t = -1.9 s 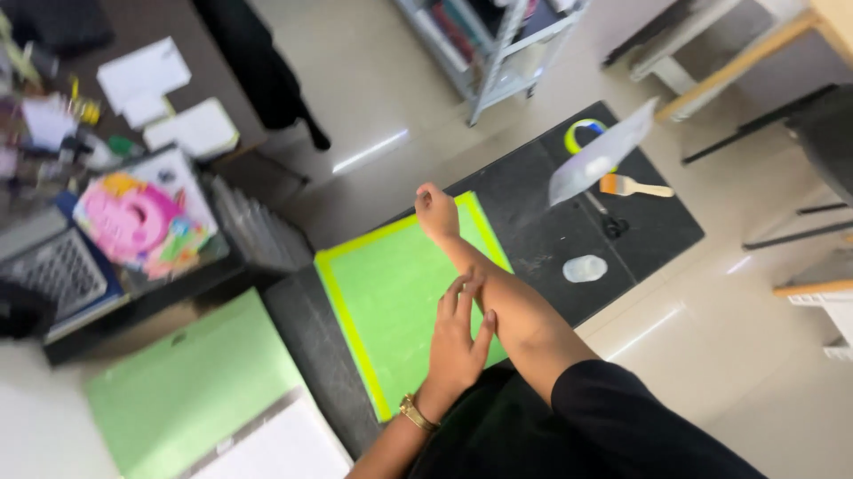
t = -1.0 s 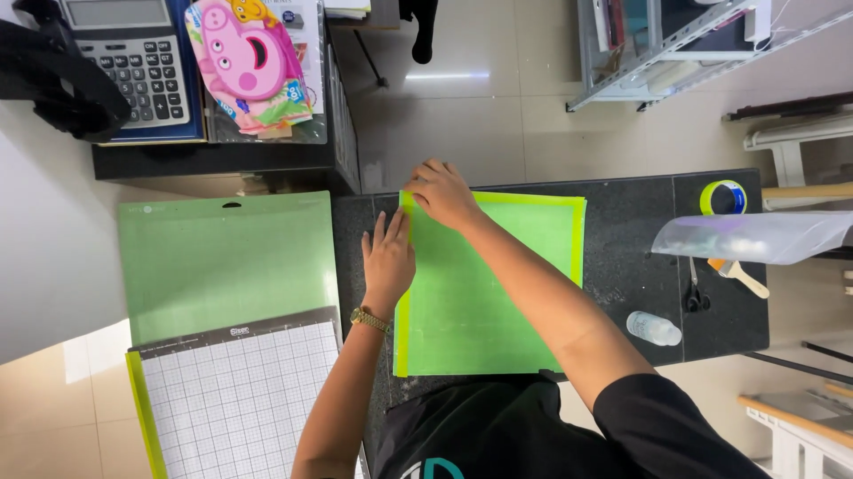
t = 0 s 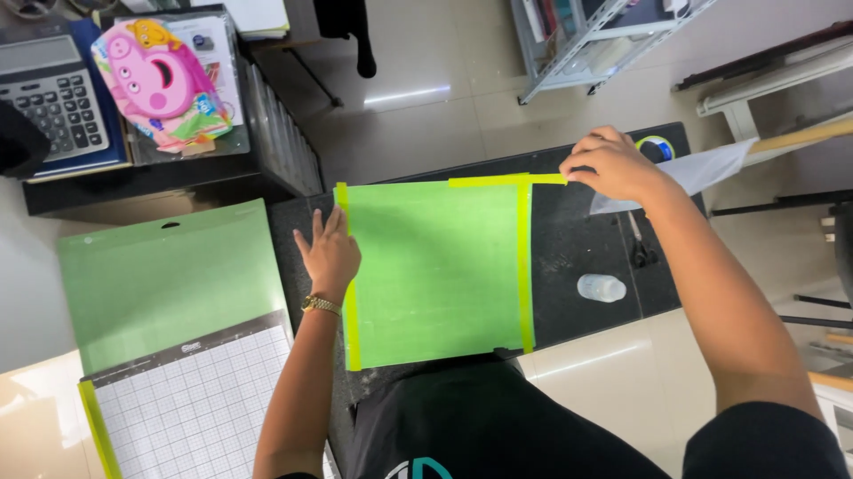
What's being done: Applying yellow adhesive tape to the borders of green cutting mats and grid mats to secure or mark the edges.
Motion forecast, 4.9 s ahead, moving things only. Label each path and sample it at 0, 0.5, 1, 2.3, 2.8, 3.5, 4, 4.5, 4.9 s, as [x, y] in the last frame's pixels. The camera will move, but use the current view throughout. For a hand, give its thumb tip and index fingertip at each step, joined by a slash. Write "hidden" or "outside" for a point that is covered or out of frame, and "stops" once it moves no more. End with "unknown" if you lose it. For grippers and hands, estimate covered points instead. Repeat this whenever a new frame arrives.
yellow tape strip: [507, 180] [600, 173] [651, 177] [724, 178] [680, 188] [515, 396] outside outside outside
left hand: [349, 240]/[343, 212] [352, 233]/[344, 206] [360, 222]/[344, 212] [514, 191]/[516, 184] [531, 192]/[526, 187] [438, 410]/[436, 409] outside outside outside
right hand: [567, 176]/[569, 179] [709, 155]/[694, 161] [760, 171]/[753, 169] [678, 187]/[677, 192] [734, 183]/[748, 179] [585, 313]/[607, 317] [482, 389]/[493, 386] [274, 404]/[274, 400] [228, 349]/[224, 347]

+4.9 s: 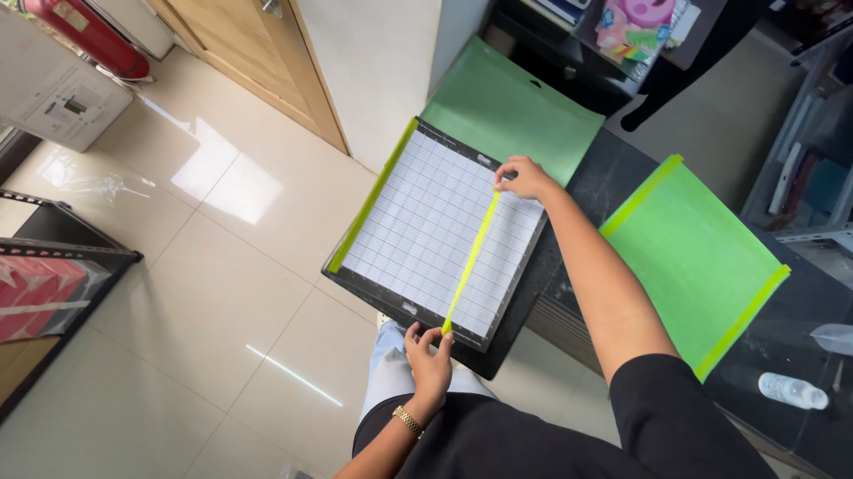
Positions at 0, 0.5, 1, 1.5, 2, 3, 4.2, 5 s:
white grid mat with black border: [440, 233] [435, 243] [452, 252] [454, 245] [455, 235] stops
yellow tape strip: [472, 261] [464, 266] [450, 292] [449, 284] [463, 321] [427, 300] [430, 322] [429, 323]
left hand: [449, 335]/[448, 335] [414, 327]/[417, 330] [386, 263]/[385, 258] [374, 264]/[371, 256] [362, 315]/[369, 303] [350, 261]/[352, 259] [354, 290]/[349, 295] [352, 289]/[345, 292]
right hand: [495, 188]/[495, 184] [501, 199]/[502, 201] [526, 300]/[530, 298] [526, 313]/[535, 314] [551, 335]/[565, 336] [503, 340]/[507, 339] [510, 350]/[518, 353] [508, 355]/[514, 357]

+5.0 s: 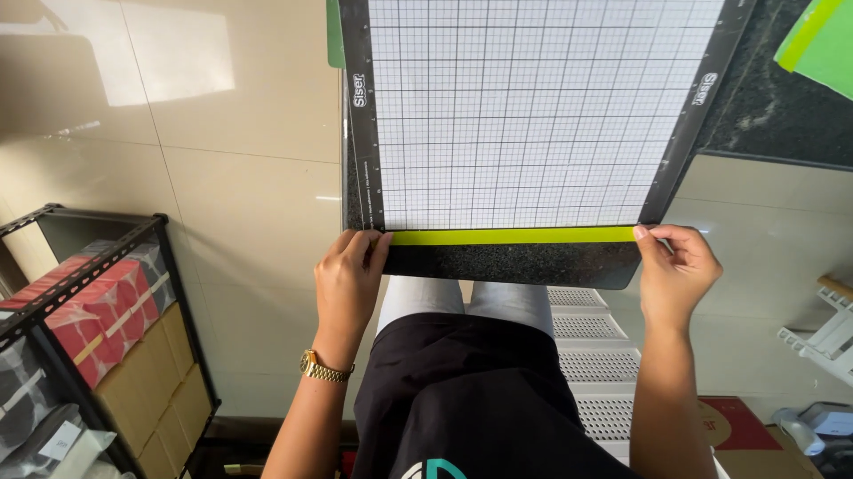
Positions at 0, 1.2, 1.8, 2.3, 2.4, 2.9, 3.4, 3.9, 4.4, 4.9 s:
left hand: [387, 238]/[380, 245] [386, 234]/[379, 246] [390, 231]/[350, 256] [384, 227]/[352, 256] [383, 226]/[352, 255] [388, 234]/[359, 249] [389, 234]/[360, 249] [389, 233]/[358, 247] [386, 230]/[303, 169] [388, 227]/[294, 167]
right hand: [639, 227]/[651, 233] [641, 229]/[652, 236] [640, 230]/[654, 240] [636, 228]/[648, 238] [635, 227]/[647, 238] [635, 221]/[645, 233] [636, 220]/[645, 233] [634, 219]/[667, 234] [616, 218]/[658, 206] [477, 267]/[494, 226]

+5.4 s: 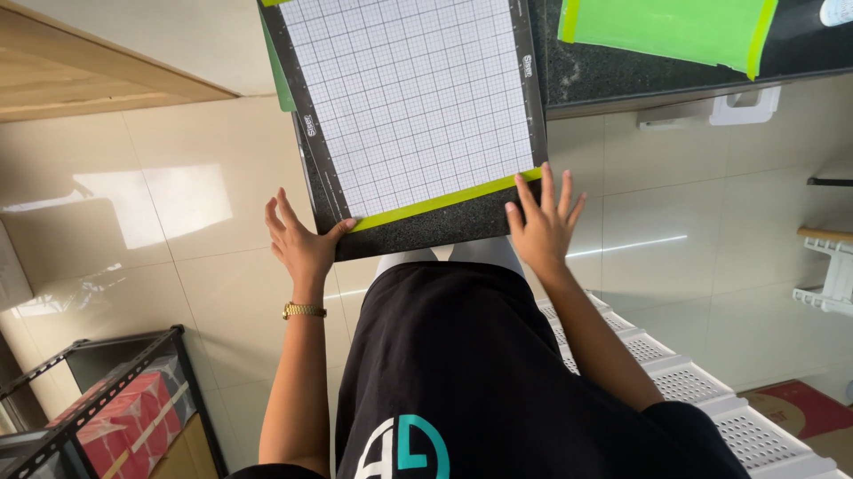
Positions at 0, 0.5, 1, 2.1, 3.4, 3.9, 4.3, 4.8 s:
left hand: [357, 221]/[277, 189] [356, 222]/[278, 194] [361, 221]/[346, 174] [459, 228]/[466, 191] [458, 231]/[468, 188] stops
right hand: [508, 203]/[515, 176] [484, 213]/[481, 186] [551, 179]/[558, 173] [532, 176]/[539, 182] [544, 173]/[548, 181] stops

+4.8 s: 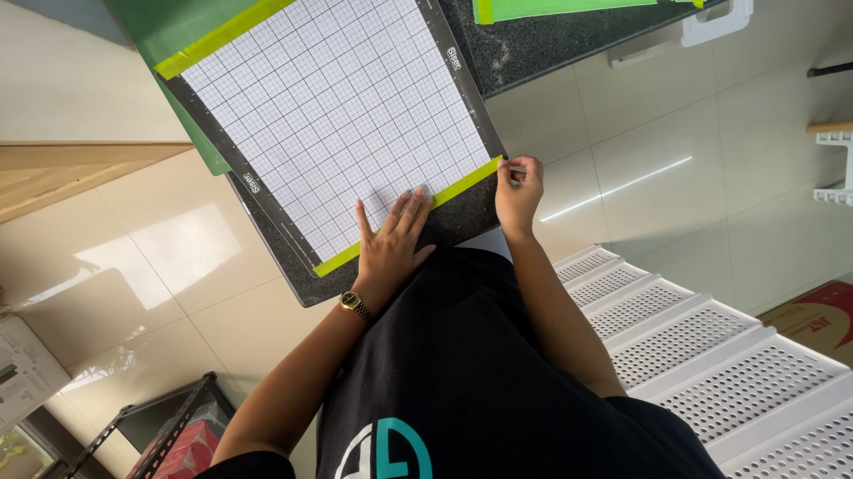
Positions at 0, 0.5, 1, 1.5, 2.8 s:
white grid mat with black border: [350, 121] [350, 121] [350, 121] [350, 121] [372, 133]
yellow tape strip: [409, 216] [410, 218] [410, 220] [403, 225] outside
left hand: [433, 247]/[429, 199] [434, 247]/[426, 199] [423, 254]/[419, 203] [340, 303]/[324, 262] [338, 304]/[343, 318]
right hand: [504, 162]/[512, 163] [478, 164]/[496, 154] [492, 150]/[496, 152] [494, 147]/[498, 150] [496, 150]/[495, 126]

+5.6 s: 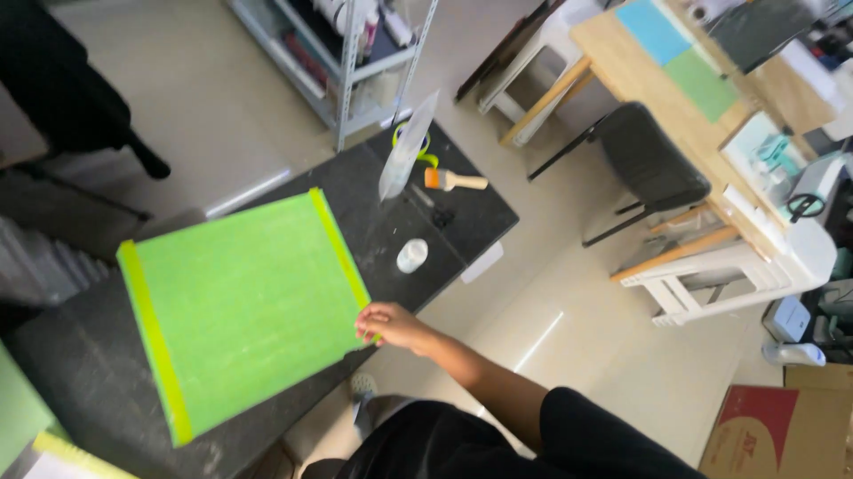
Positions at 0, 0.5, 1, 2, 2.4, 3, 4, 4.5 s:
bright green cutting mat: [247, 313] [260, 298] [282, 305] [274, 292] [273, 293] [262, 287] [248, 304] [266, 306]
yellow tape strip: [155, 343] [155, 343] [184, 346] [162, 299] [167, 305] [167, 334] [151, 431] [150, 426]
right hand: [361, 325]/[359, 324] [272, 286]/[269, 286] [144, 245]/[144, 237] [149, 265]/[146, 266] [163, 296]/[159, 294] [172, 335]/[170, 337] [135, 402]/[129, 402] [142, 408]/[135, 406]

